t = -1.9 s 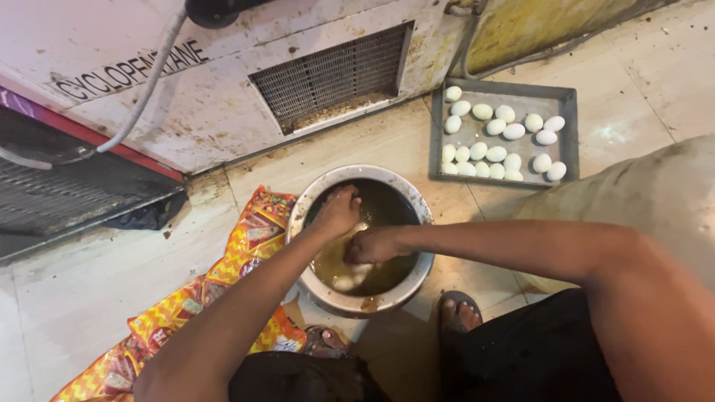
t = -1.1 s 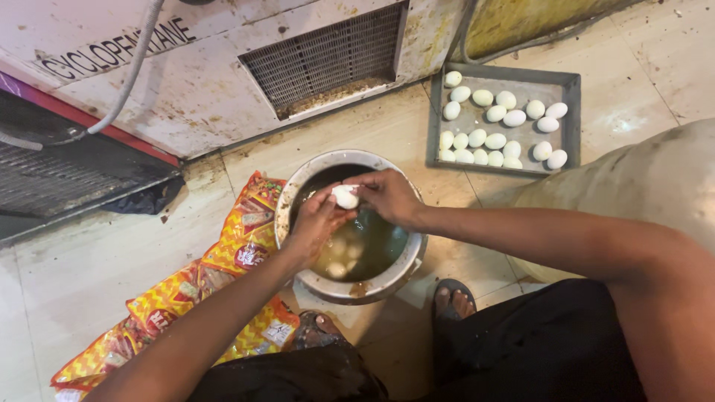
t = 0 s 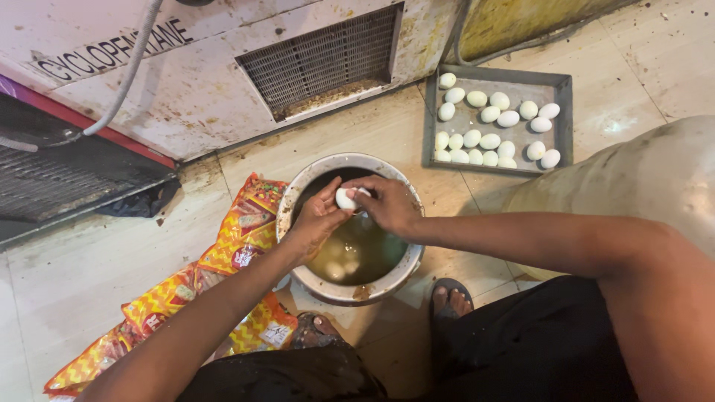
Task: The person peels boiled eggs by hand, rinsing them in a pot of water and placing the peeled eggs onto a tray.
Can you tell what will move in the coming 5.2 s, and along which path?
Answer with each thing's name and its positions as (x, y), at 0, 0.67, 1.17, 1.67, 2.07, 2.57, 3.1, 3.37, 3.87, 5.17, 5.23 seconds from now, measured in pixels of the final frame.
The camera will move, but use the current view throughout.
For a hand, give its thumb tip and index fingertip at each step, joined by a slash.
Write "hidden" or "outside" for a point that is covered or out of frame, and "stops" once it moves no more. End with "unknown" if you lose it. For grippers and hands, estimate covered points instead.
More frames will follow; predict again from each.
white boiled egg: (347, 198) hidden hidden (369, 225) (414, 173) (467, 110) stops
white boiled egg: hidden hidden hidden hidden hidden (355, 204) (352, 255) (354, 257) hidden (341, 172) (339, 171)
round metal pot: (350, 228) (350, 228) (350, 228) (350, 228) (350, 228) (350, 228) (350, 228) (350, 228) (338, 202) stops
left hand: (349, 211)/(342, 177) (342, 196)/(335, 189) (332, 274)/(335, 260) (339, 293)/(339, 288) (356, 290)/(351, 288) (352, 200)/(357, 212) (324, 209)/(325, 205) (326, 181)/(352, 159) (317, 146)/(334, 113) (345, 185)/(339, 159) (343, 184)/(337, 157)
right hand: (348, 196)/(344, 184) (345, 220)/(337, 185) (351, 217)/(349, 204) (368, 241)/(367, 237) (450, 112)/(458, 109) (354, 210)/(348, 182) (351, 268)/(352, 267) (358, 272)/(350, 277) (336, 249)/(330, 250) (347, 160)/(341, 157) (348, 159)/(342, 156)

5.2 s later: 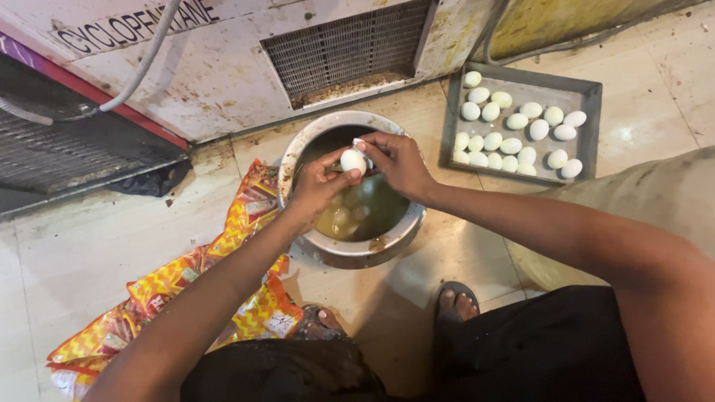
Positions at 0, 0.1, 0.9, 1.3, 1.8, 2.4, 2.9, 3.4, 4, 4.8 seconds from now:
white boiled egg: (353, 162) (352, 161) (342, 163) (341, 159) (347, 161) (342, 160) (341, 166) (343, 174) (345, 182) (365, 151)
left hand: (356, 175)/(353, 149) (354, 174)/(351, 147) (338, 161)/(342, 149) (333, 152)/(337, 152) (333, 151)/(350, 152) (329, 145)/(350, 159) (341, 149)/(349, 166) (338, 194)/(329, 188) (343, 165)/(350, 175) (356, 161)/(356, 144)
right hand: (361, 149)/(355, 146) (362, 149)/(357, 145) (364, 164)/(359, 151) (357, 176)/(355, 146) (364, 158)/(358, 142) (355, 164)/(351, 148) (363, 163)/(356, 152) (355, 197)/(355, 189) (357, 194)/(353, 160) (359, 168)/(353, 138)

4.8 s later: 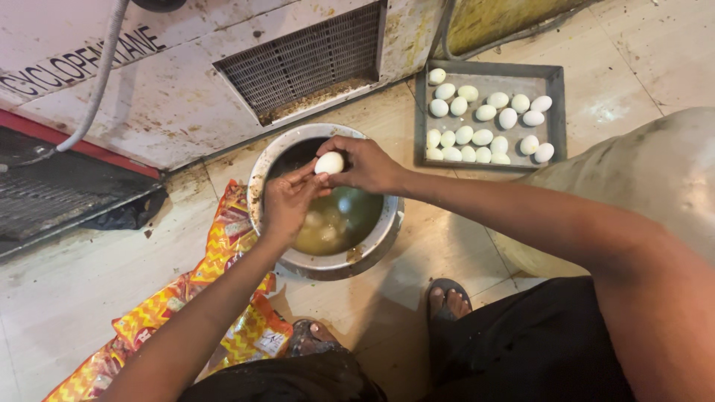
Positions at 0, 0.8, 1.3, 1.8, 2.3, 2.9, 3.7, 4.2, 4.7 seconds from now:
white boiled egg: (330, 164) (422, 129) (467, 112) stops
white boiled egg: hidden hidden hidden hidden hidden (342, 248) (311, 180) (318, 177) (319, 178)
left hand: (322, 175)/(321, 158) (303, 225)/(306, 219) (332, 265)/(337, 243) (293, 223)/(300, 203) (306, 188)/(316, 162) (309, 170)/(312, 165) (313, 184)/(309, 165) (315, 186)/(314, 162) (322, 188)/(315, 158)
right hand: (325, 182)/(317, 152) (447, 106)/(450, 84) (359, 113)/(353, 102) (347, 225)/(347, 223) (335, 240)/(337, 240) (321, 243)/(316, 244) (320, 171)/(311, 169) (326, 168)/(318, 163) (326, 167)/(320, 163)

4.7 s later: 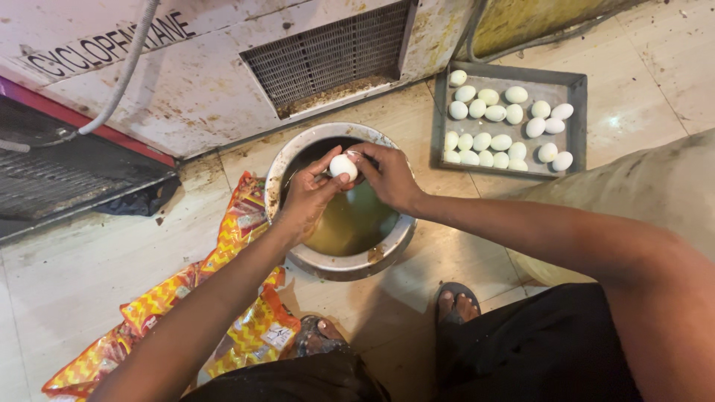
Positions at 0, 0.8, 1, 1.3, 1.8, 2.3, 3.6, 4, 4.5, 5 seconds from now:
white boiled egg: (343, 169) (334, 163) (330, 168) (327, 175) (340, 183) (338, 178) hidden hidden (351, 174) (408, 152)
left hand: (346, 179)/(339, 149) (335, 172)/(330, 150) (328, 165)/(329, 150) (327, 169)/(321, 148) (349, 194)/(331, 145) (328, 167)/(333, 162) (324, 211)/(327, 192) (329, 217)/(326, 212) (334, 163)/(343, 159) (351, 239)/(352, 233)
right hand: (353, 159)/(346, 154) (347, 172)/(345, 150) (348, 168)/(344, 159) (359, 177)/(350, 157) (347, 170)/(345, 166) (344, 180)/(339, 167) (357, 214)/(355, 208) (361, 198)/(362, 196) (347, 184)/(337, 158) (470, 104)/(484, 99)

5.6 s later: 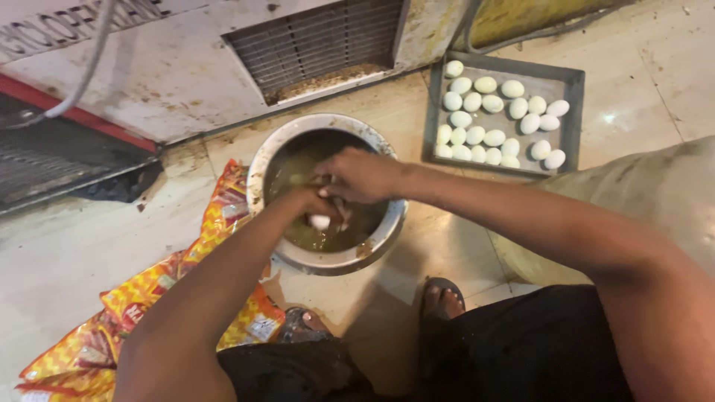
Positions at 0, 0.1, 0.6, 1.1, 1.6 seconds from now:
white boiled egg: (320, 221) (318, 202) (335, 160) (338, 203) (341, 248)
left hand: (342, 200)/(339, 196) (335, 171)/(331, 171) (315, 155)/(312, 147) (318, 159)/(323, 151) (305, 183)/(301, 168)
right hand: (327, 187)/(313, 173) (319, 191)/(308, 150) (335, 191)/(330, 162) (325, 228)/(324, 230) (335, 243)/(326, 247)

